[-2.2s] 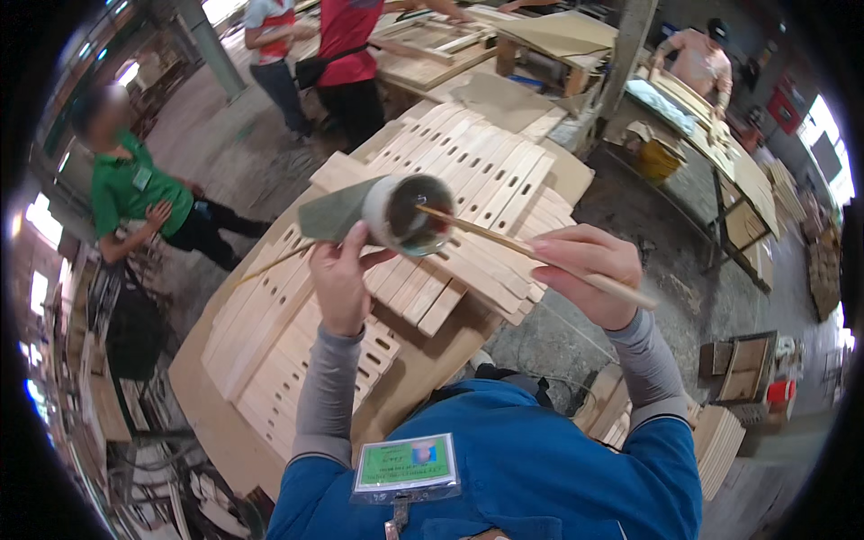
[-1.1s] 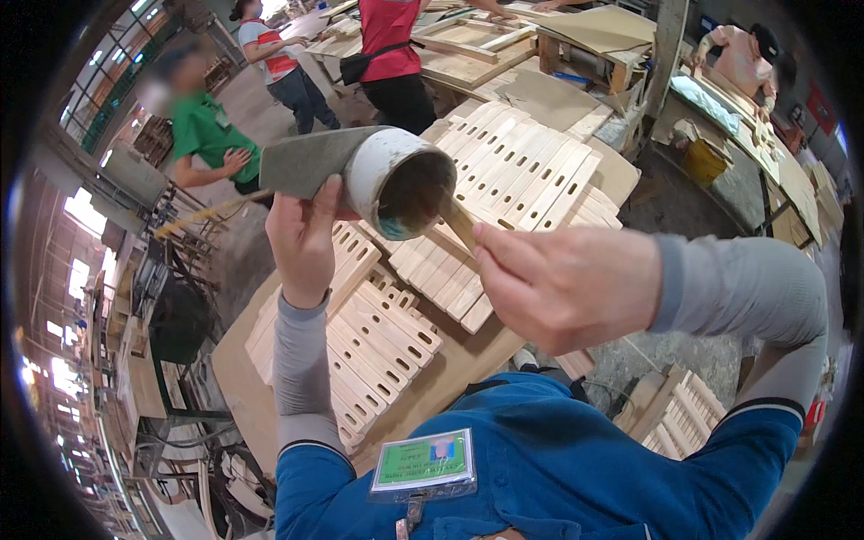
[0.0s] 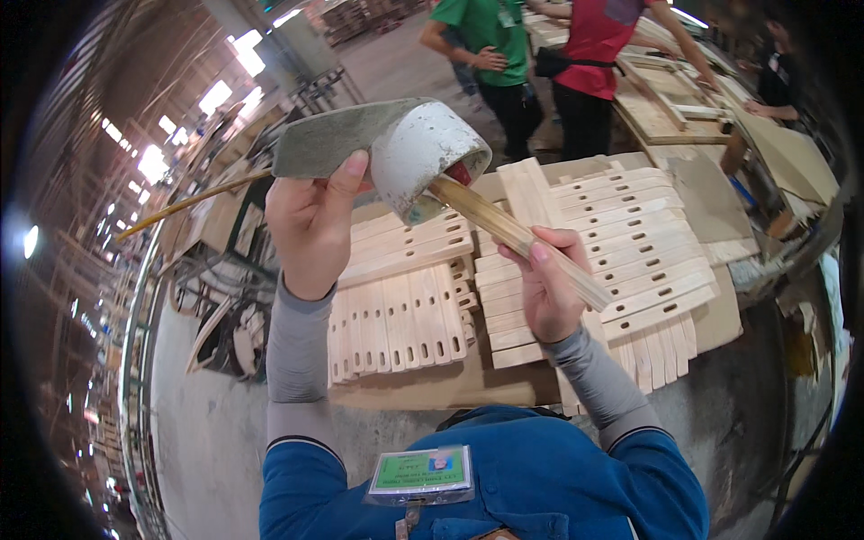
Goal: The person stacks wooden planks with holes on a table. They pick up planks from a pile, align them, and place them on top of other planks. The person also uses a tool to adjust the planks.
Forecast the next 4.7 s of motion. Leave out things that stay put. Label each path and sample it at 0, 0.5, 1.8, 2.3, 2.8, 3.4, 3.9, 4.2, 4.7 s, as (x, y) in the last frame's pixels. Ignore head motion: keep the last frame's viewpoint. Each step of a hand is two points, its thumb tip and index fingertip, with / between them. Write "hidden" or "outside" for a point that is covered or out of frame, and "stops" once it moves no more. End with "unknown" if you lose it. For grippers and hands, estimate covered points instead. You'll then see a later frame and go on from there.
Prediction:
white glue cup: (429, 159) (315, 189) hidden (303, 349) stops
flat bamboo spatula: (520, 239) (388, 264) (327, 316) (373, 351) (448, 327) (437, 352) (415, 356) (426, 351) (411, 342)
thin wooden stick: (193, 200) (243, 321) hidden (419, 332) (535, 391) (527, 376) (494, 386) (535, 365) (580, 293)
gray sandpaper piece: (328, 140) (265, 239) hidden hidden hidden hidden hidden hidden hidden
left hand: (357, 160)/(357, 136) (288, 227)/(284, 214) (294, 345)/(302, 349) (368, 374)/(377, 387) (426, 351)/(433, 319) (411, 353)/(441, 356) (392, 345)/(427, 364) (397, 346)/(431, 361) (391, 336)/(420, 344)
right hand: (540, 250)/(537, 230) (424, 278)/(414, 276) (361, 327)/(343, 309) (388, 368)/(380, 346) (546, 415)/(550, 416) (528, 390)/(537, 394) (501, 411)/(506, 414) (537, 383)/(550, 384) (573, 285)/(583, 292)

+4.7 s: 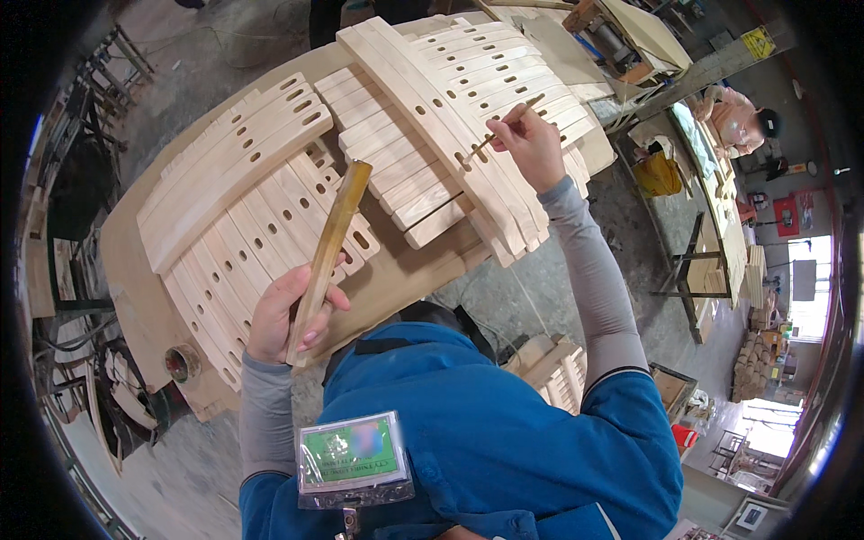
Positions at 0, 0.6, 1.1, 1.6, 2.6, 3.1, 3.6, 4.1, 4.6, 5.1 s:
flat bamboo spatula: (328, 259) (325, 251) (344, 245) (380, 260) (363, 243) (268, 258) (232, 315) (232, 301) (210, 283) (326, 216)
thin wooden stick: (499, 131) (478, 128) (486, 159) (524, 163) (472, 215) (404, 79) (348, 81) (359, 65) (255, 252) (379, 237)
left hand: (298, 265)/(338, 257) (297, 256)/(333, 245) (323, 243)/(355, 241) (355, 256)/(383, 272) (337, 243)/(372, 250) (245, 273)/(277, 256) (218, 332)/(237, 308) (228, 316)/(241, 296) (228, 308)/(222, 294) (187, 378)/(170, 352)
right hand: (491, 124)/(501, 130) (465, 126)/(481, 130) (493, 162)/(496, 160) (543, 141)/(546, 153) (492, 232)/(509, 227) (431, 62)/(425, 72) (344, 68)/(347, 71) (381, 54)/(378, 52) (263, 309)/(234, 273) (351, 280)/(349, 238)

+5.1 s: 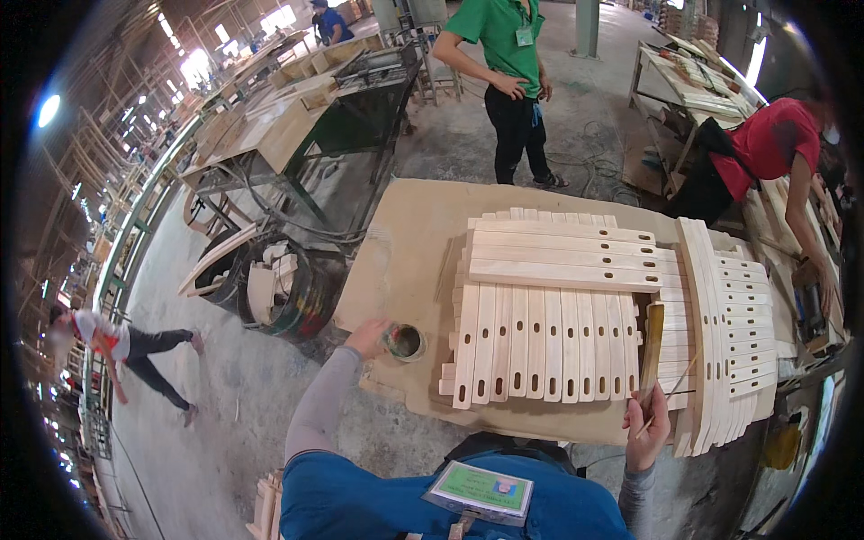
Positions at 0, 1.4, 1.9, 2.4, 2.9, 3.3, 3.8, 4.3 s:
white glue cup: (404, 342) (740, 500) hidden hidden hidden hidden hidden hidden
left hand: (385, 350)/(392, 322) (716, 508)/(720, 499) unknown

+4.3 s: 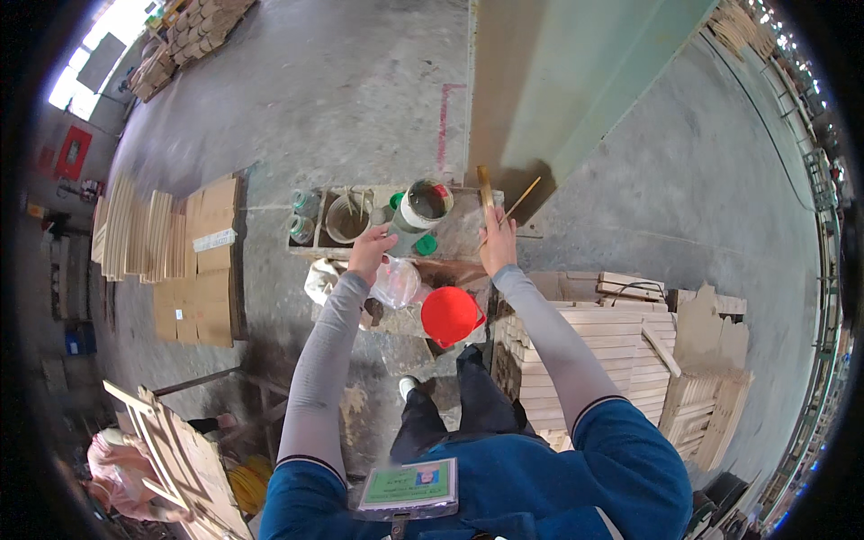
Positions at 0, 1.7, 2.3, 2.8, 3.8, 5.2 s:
gray sandpaper piece: (397, 236) (500, 437) hidden hidden hidden hidden
bundle of slotted wooden planks: hidden (562, 404) (562, 404) (567, 404) (562, 499) outside
left hand: (396, 234)/(395, 225) (488, 437)/(500, 416) (519, 464)/(530, 441) (552, 423)/(573, 412) (523, 502)/(532, 490) outside
right hand: (483, 227)/(491, 202) (433, 513)/(435, 510) (532, 465)/(522, 458) (564, 407)/(549, 399) (548, 515)/(547, 510) outside

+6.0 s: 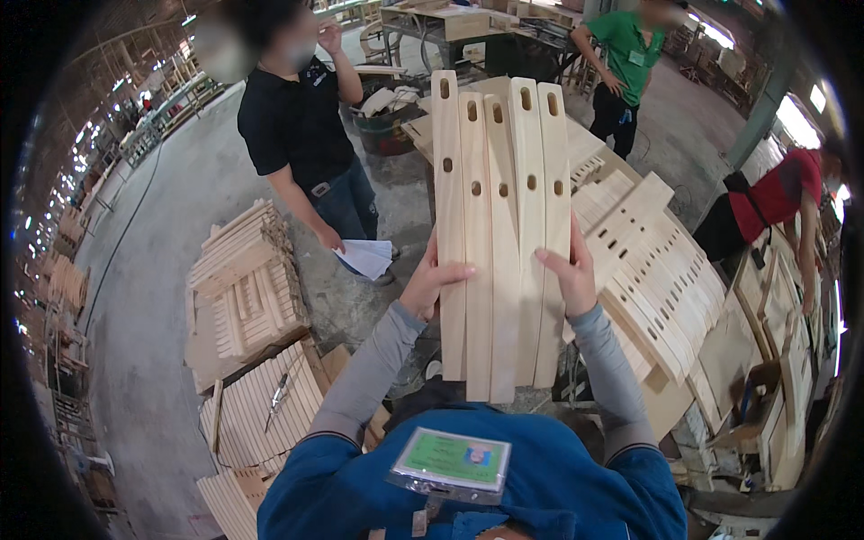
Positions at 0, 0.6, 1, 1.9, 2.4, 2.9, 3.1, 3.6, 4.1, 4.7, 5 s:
bundle of slotted wooden planks: (501, 236) (495, 130) (505, 122) (419, 53) hidden hidden hidden hidden hidden hidden hidden
metal air blow gun: (277, 398) (277, 398) (277, 398) (277, 398) (277, 398) (277, 398) (277, 398) (282, 407) (320, 426) (430, 429) (453, 464)
left hand: (470, 273)/(460, 227) (477, 151)/(475, 154) (503, 156)/(501, 168) (355, 238)/(351, 241) (345, 336)/(344, 341) (347, 368)/(350, 373) (367, 399)/(372, 403) (406, 458)/(409, 460) (387, 523)/(393, 521) (401, 508)/(396, 508) (392, 495)/(367, 490)
right hand: (542, 255)/(563, 206) (514, 139)/(514, 138) (527, 126)/(531, 132) (371, 33)/outside (304, 206)/(295, 206) (292, 320)/(290, 322) (290, 352)/(288, 350) (287, 398)/(288, 396) (328, 429)/(339, 426) (430, 439)/(448, 442) (456, 466)/(469, 473)

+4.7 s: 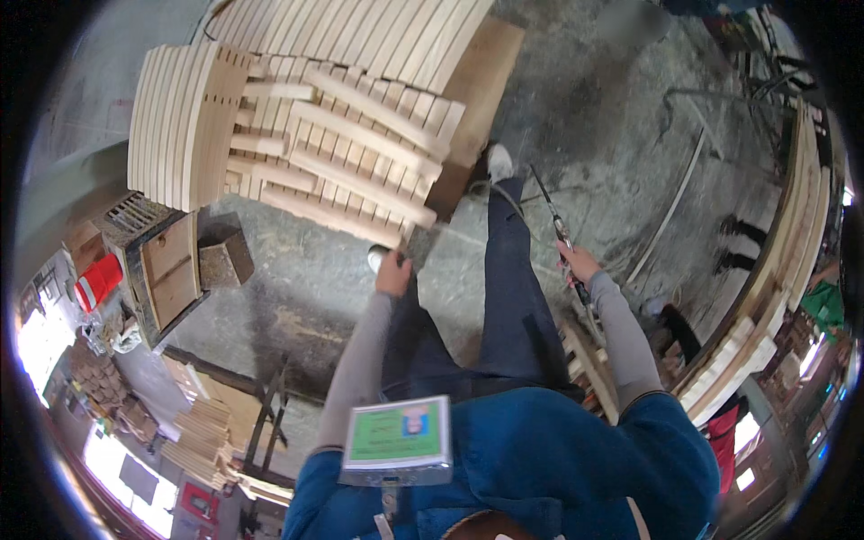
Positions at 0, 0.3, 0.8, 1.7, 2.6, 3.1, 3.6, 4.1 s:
bundle of slotted wooden planks: (213, 124) (213, 124) (213, 124) (213, 124) (213, 124) (213, 124) (219, 119) (253, 113)
metal air blow gun: (560, 232) (508, 268) (496, 186) (440, 241) (300, 82) (351, 43) (386, 42) (386, 42)
left hand: (409, 260)/(397, 248) (409, 228)/(385, 195) (415, 204)/(379, 178) (332, 184)/(309, 166) (206, 166)/(179, 144) (205, 166)/(179, 145) (206, 166)/(189, 142) (232, 185)/(222, 150)
right hand: (555, 244)/(557, 264) (515, 278)/(512, 294) (508, 195)/(503, 214) (458, 250)/(469, 270) (289, 81)/(300, 102) (343, 54)/(352, 50) (246, 114)/(243, 125) (274, 128)/(274, 136)

